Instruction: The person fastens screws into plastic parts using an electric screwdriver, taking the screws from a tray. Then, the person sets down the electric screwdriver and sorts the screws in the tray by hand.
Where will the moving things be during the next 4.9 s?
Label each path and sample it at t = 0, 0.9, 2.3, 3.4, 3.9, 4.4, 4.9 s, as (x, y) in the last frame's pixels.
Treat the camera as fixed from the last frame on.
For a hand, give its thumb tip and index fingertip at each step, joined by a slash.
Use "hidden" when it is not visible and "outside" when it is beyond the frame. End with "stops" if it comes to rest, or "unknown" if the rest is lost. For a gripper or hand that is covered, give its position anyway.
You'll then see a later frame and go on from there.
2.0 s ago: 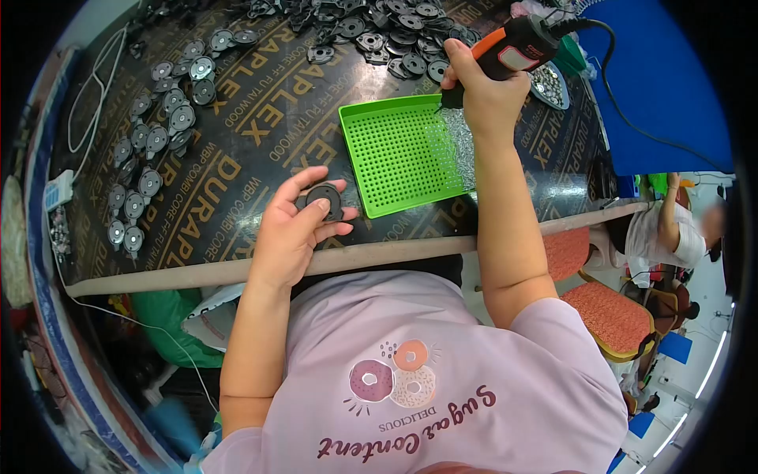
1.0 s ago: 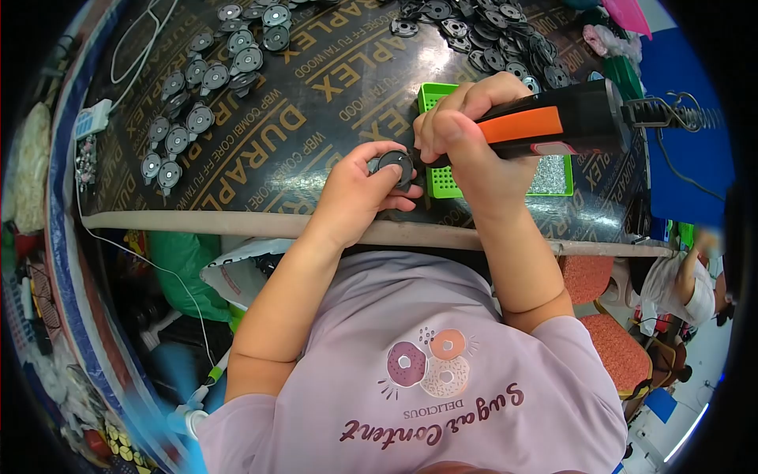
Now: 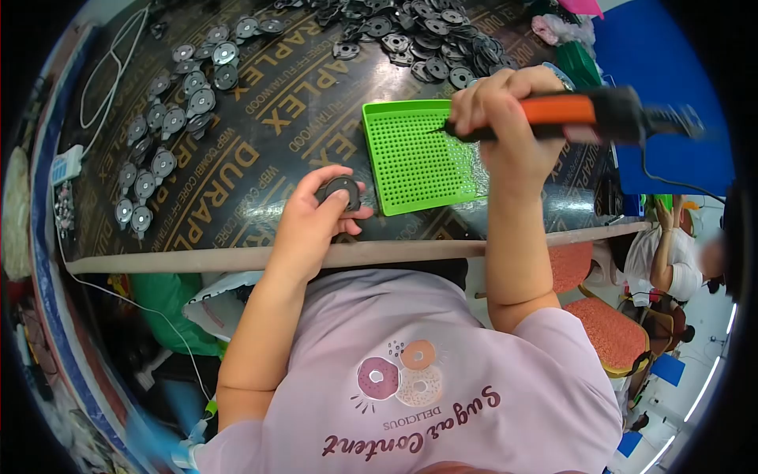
black and orange electric screwdriver: (551, 116) (532, 91) (442, 135) (543, 87) (530, 87) (532, 94) (536, 95)
round black plastic part: (340, 196) (334, 191) (337, 191) (305, 284) (269, 303) hidden hidden
round black plastic part: (246, 27) (246, 27) (246, 27) (246, 27) (246, 27) (246, 27) outside
left hand: (344, 193)/(347, 171) (336, 183)/(341, 169) (342, 182)/(346, 170) (304, 285)/(316, 273) (275, 310)/(271, 299) (238, 18)/(228, 14) (237, 3)/outside
right hand: (481, 95)/(509, 94) (484, 74)/(497, 83) (346, 149)/(372, 138) (497, 65)/(508, 68) (478, 74)/(495, 80) (481, 77)/(498, 82) (479, 83)/(502, 85)

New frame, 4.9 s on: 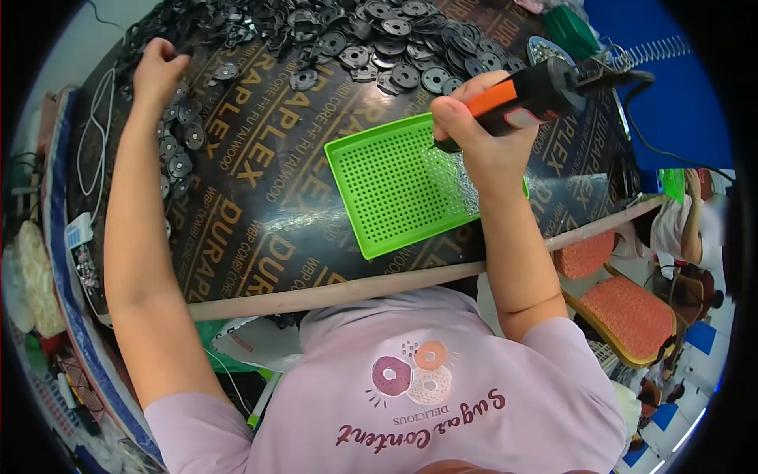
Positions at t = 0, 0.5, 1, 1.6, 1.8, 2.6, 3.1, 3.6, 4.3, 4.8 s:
black and orange electric screwdriver: (509, 104) (459, 222) (372, 254) (361, 266) (410, 303) (503, 102) (398, 200) (369, 253) (514, 120) (489, 104)
round black plastic part: (181, 57) (327, 249) (326, 247) (321, 250) (325, 248) (318, 240) (317, 237) (317, 236) (302, 251) (295, 237)
left hand: (185, 57)/(174, 54) (332, 248)/(328, 220) (333, 245)/(330, 220) (328, 246)/(327, 220) (330, 248)/(328, 224) (320, 236)/(321, 209) (320, 232)/(321, 209) (321, 232)/(322, 209) (309, 246)/(308, 220) (305, 226)/(298, 201)
right hand: (435, 103)/(464, 100) (412, 215)/(422, 199) (291, 269)/(315, 249) (281, 286)/(304, 264) (344, 343)/(354, 261) (436, 93)/(456, 95) (300, 224)/(332, 202) (279, 255)/(299, 245) (438, 107)/(464, 111) (417, 124)/(440, 114)

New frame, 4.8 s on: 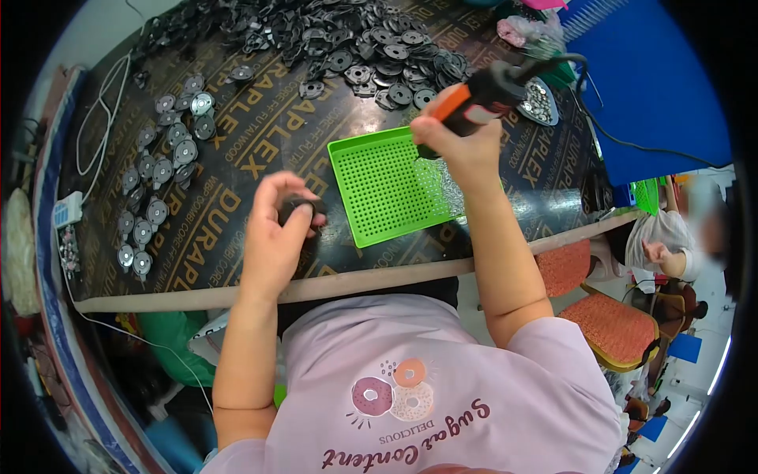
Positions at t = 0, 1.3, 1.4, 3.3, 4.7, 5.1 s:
black and orange electric screwdriver: (471, 107) (442, 91) (441, 91) (450, 92) (492, 103) (518, 196)
round black plastic part: (298, 213) (406, 119) (408, 118) hidden hidden hidden
handful of black plastic discs: hidden hidden hidden hidden (232, 5) (80, 82)
left hand: (307, 208)/(302, 185) (443, 117)/(435, 101) (444, 117)/(434, 102) (436, 123)/(419, 96) (343, 231)/(342, 211) (457, 268)/(474, 236)
right hand: (414, 121)/(432, 114) (562, 74)/(566, 69) (596, 98)/(599, 93) (679, 234)/(674, 225) (220, 1)/outside (66, 57)/(72, 61)

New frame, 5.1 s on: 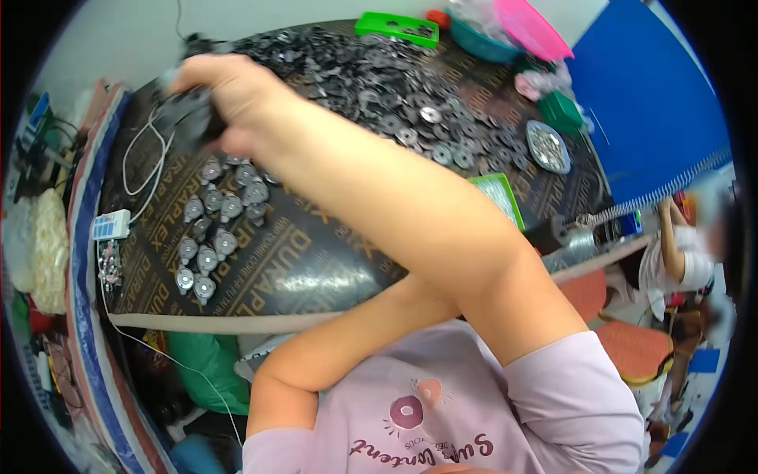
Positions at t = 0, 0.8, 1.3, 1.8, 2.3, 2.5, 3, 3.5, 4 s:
black and orange electric screwdriver: (539, 237) (434, 160) (434, 160) (434, 160) (504, 150) (488, 141) (507, 159) (509, 162) (519, 170)
round black plastic part: hidden hidden (357, 262) (354, 250) (361, 253) (366, 256) (374, 255) stops
handful of black plastic discs: (193, 109) (660, 216) hidden hidden hidden hidden hidden hidden hidden
left hand: (500, 289)/(510, 267) (438, 269)/(444, 249) (342, 243)/(351, 249) (332, 229)/(355, 234) (362, 254)/(360, 235) (370, 251)/(364, 242) (377, 249)/(376, 232) (378, 251)/(377, 230) (377, 251)/(370, 233)
right hand: (179, 78)/(181, 84) (666, 212)/(664, 211) (666, 190)/(664, 185) (553, 301)/(554, 220) (471, 165)/(476, 156) (449, 155)/(461, 150) (466, 169)/(477, 167) (467, 169)/(477, 169) (495, 162)/(493, 165)

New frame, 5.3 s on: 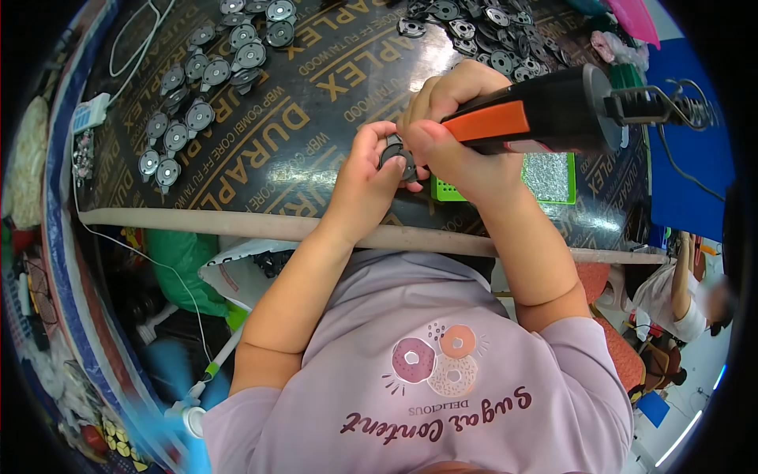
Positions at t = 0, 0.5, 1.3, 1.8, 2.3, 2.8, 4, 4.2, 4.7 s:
black and orange electric screwdriver: (521, 118) (572, 142) (566, 138) (597, 135) (584, 114) (587, 113) (555, 170) (554, 177) (539, 182)
round black plastic part: (397, 162) (340, 172) hidden hidden hidden hidden hidden hidden hidden
round black plastic part: (280, 34) (280, 34) (280, 34) (288, 30) (401, 179) stops
left hand: (404, 155)/(401, 126) (290, 141)/(352, 132) (263, 75)/(266, 61) (285, 36)/(288, 18) (409, 176)/(409, 156) (414, 179)/(412, 159) stops
right hand: (408, 130)/(438, 118) (534, 158)/(531, 120) (554, 144)/(540, 113) (567, 132)/(581, 117) (550, 94)/(567, 105) (549, 94)/(562, 101) (442, 163)/(481, 146) (437, 168)/(471, 151) (427, 171)/(460, 158)

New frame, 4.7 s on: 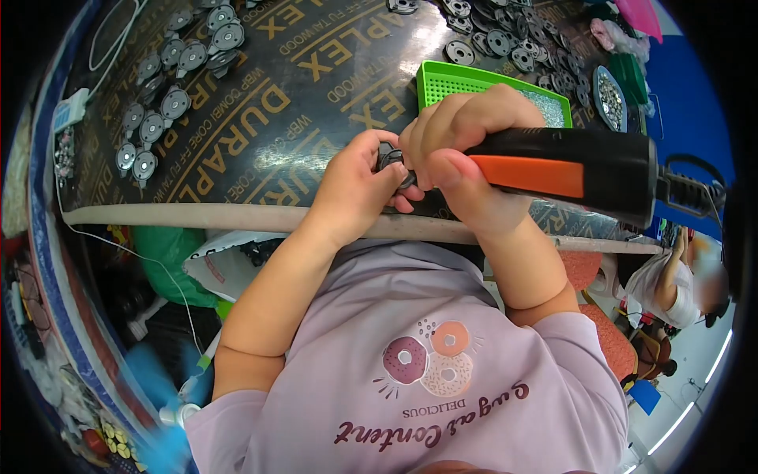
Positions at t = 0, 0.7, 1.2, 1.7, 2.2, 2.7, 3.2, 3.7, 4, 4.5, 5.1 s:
black and orange electric screwdriver: (539, 168) (622, 109) (613, 104) (629, 137) (562, 141) (550, 170) (619, 106) (612, 105) (631, 140) (567, 151) (553, 152)
round black plastic part: (394, 167) (397, 165) (401, 159) (397, 159) (397, 159) (394, 159) (390, 158) (395, 151) (388, 155) stops
left hand: (406, 158)/(408, 142) (396, 163)/(394, 140) (400, 155)/(400, 132) (398, 152)/(399, 135) (399, 152)/(401, 138) (398, 152)/(399, 137) (389, 160)/(387, 131) (394, 147)/(393, 131) stops
right hand: (421, 157)/(459, 142) (573, 74)/(583, 83) (567, 71)/(575, 83) (619, 104)/(609, 110) (453, 119)/(493, 114) (440, 142)/(476, 138) (574, 71)/(583, 84) (568, 76)/(577, 88) (614, 104)/(612, 112) (452, 122)/(497, 116) (433, 137)/(479, 123)

